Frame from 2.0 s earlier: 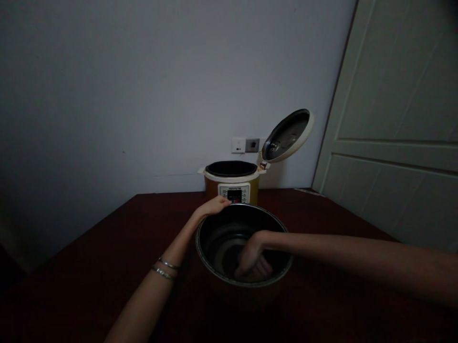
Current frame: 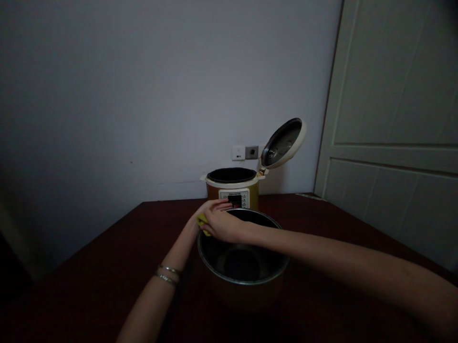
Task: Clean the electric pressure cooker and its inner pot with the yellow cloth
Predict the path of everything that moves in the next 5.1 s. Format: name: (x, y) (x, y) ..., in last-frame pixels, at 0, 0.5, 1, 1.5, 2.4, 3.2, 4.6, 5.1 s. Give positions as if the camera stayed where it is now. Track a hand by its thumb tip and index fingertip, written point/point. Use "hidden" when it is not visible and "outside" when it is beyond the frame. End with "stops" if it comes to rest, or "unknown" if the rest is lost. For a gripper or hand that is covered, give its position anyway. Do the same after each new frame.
gold inner pot: (242, 259) (244, 261) (245, 261) (243, 266) (244, 265) (246, 253) (247, 249) (245, 249)
yellow cloth with dark edging: (205, 225) (204, 218) (258, 214) (295, 211) (328, 252) (294, 238) (245, 251) (284, 228)
left hand: (222, 208)/(227, 205) (202, 228)/(203, 234) (206, 236)/(209, 227) (244, 277)/(236, 267) (233, 273)/(221, 282) (208, 217)/(202, 239) (210, 209)/(203, 231) (209, 210)/(203, 230)
right hand: (202, 229)/(206, 218) (203, 224)/(204, 217) (247, 209)/(248, 208) (306, 201)/(298, 199) (338, 258)/(337, 246) (287, 242)/(283, 226) (242, 272)/(230, 261) (281, 224)/(277, 218)

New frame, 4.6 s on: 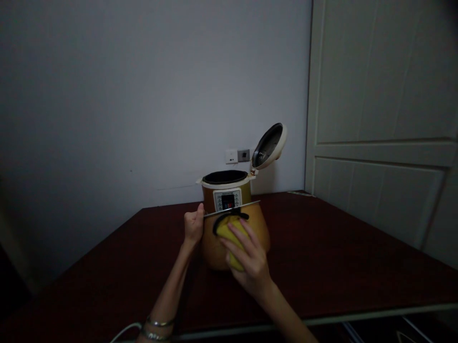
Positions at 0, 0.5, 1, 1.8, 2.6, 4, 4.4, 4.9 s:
yellow cloth with dark edging: (232, 235) (269, 219) (213, 234) (266, 215) (210, 231) (223, 233) (231, 225) (257, 226)
left hand: (204, 204)/(198, 224) (203, 205)/(198, 224) (204, 203)/(200, 220) (199, 204)/(195, 222) (203, 205)/(200, 222) (203, 207)/(203, 226) (212, 207)/(209, 228) (207, 209)/(220, 207)
right hand: (230, 252)/(219, 243) (266, 215)/(264, 211) (218, 255)/(204, 244) (262, 211)/(259, 205) (214, 249)/(200, 240) (213, 257)/(212, 228) (231, 230)/(229, 205) (251, 220)/(249, 212)

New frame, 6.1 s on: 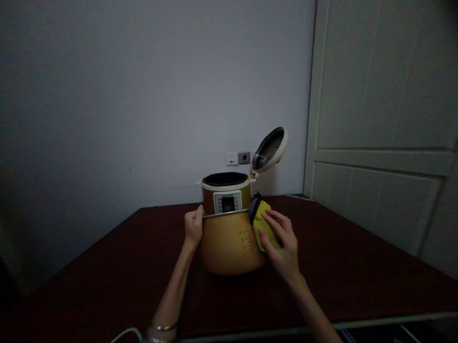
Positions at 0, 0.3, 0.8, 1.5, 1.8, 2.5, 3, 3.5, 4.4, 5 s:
yellow cloth with dark edging: (263, 223) (264, 222) (217, 238) (272, 227) (271, 226) (231, 233) (270, 223) (232, 226) (226, 237) (270, 221)
right hand: (262, 232)/(263, 216) (260, 234)/(263, 214) (224, 257)/(213, 244) (271, 228)/(270, 219) (271, 227)/(270, 219) (238, 256)/(230, 238) (269, 222)/(269, 213) (239, 246)/(228, 230) (235, 257)/(223, 240) (269, 220)/(265, 214)

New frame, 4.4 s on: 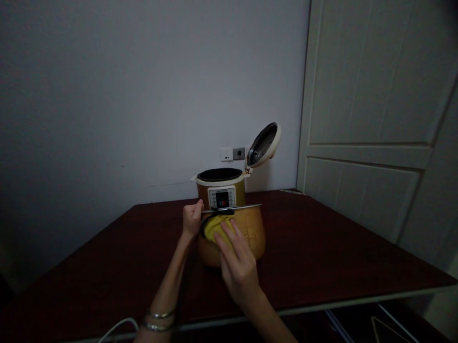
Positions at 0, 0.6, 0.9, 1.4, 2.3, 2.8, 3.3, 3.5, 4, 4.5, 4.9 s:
yellow cloth with dark edging: (218, 230) (262, 214) (267, 222) (204, 239) (228, 223) (269, 227) (216, 236) (261, 217) (246, 201) (245, 203) (271, 213)
left hand: (202, 201)/(196, 216) (198, 202)/(193, 218) (197, 204)/(191, 220) (201, 202)/(196, 218) (203, 199)/(199, 216) (200, 201)/(197, 216) (204, 199)/(201, 215) (203, 200)/(200, 217) (201, 200)/(200, 216) (205, 197)/(205, 215) (194, 188)/(210, 190)
right hand: (227, 248)/(215, 232) (261, 213)/(258, 208) (266, 228)/(267, 215) (217, 261)/(199, 247) (236, 246)/(223, 230) (270, 229)/(270, 218) (230, 259)/(212, 245) (261, 229)/(258, 213) (241, 213)/(240, 191) (233, 206)/(238, 201) (254, 200)/(256, 204)

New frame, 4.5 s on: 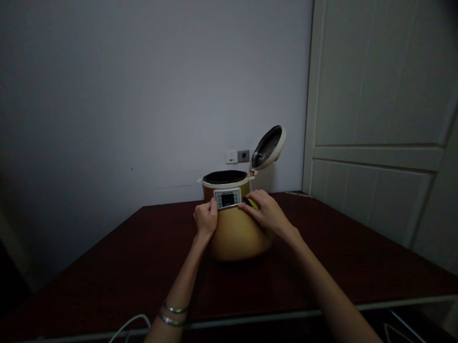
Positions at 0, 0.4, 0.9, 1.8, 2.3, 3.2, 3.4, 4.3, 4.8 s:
yellow cloth with dark edging: (252, 204) (277, 214) (285, 224) (275, 224) (229, 222) (274, 229) (274, 227) (239, 217) (274, 224)
left hand: (213, 198)/(212, 216) (203, 189)/(217, 191) (198, 197)/(202, 207) (206, 204)/(201, 219) stops
right hand: (240, 207)/(244, 202) (260, 201)/(263, 205) (275, 197)/(271, 201) (273, 210)/(271, 204) (228, 236)/(218, 222) (270, 214)/(266, 211) (272, 215)/(270, 209) (242, 229)/(231, 217) (271, 210)/(268, 207)

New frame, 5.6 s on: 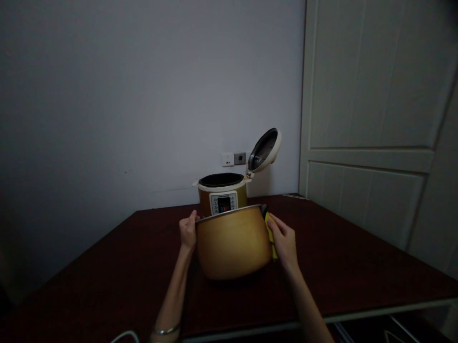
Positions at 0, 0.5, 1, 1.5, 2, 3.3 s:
yellow cloth with dark edging: (270, 232) (223, 236) (271, 233) (269, 231) (203, 242) (239, 210)
left hand: (196, 211)/(196, 227) (198, 212)/(197, 228) (198, 212)/(197, 227) (198, 210)/(196, 227) (207, 207)/(199, 224) (210, 211)/(209, 229)
right hand: (268, 219)/(266, 213) (227, 252)/(213, 240) (265, 216)/(261, 216) (268, 222)/(264, 215) (207, 257)/(197, 243) (226, 213)/(236, 213)

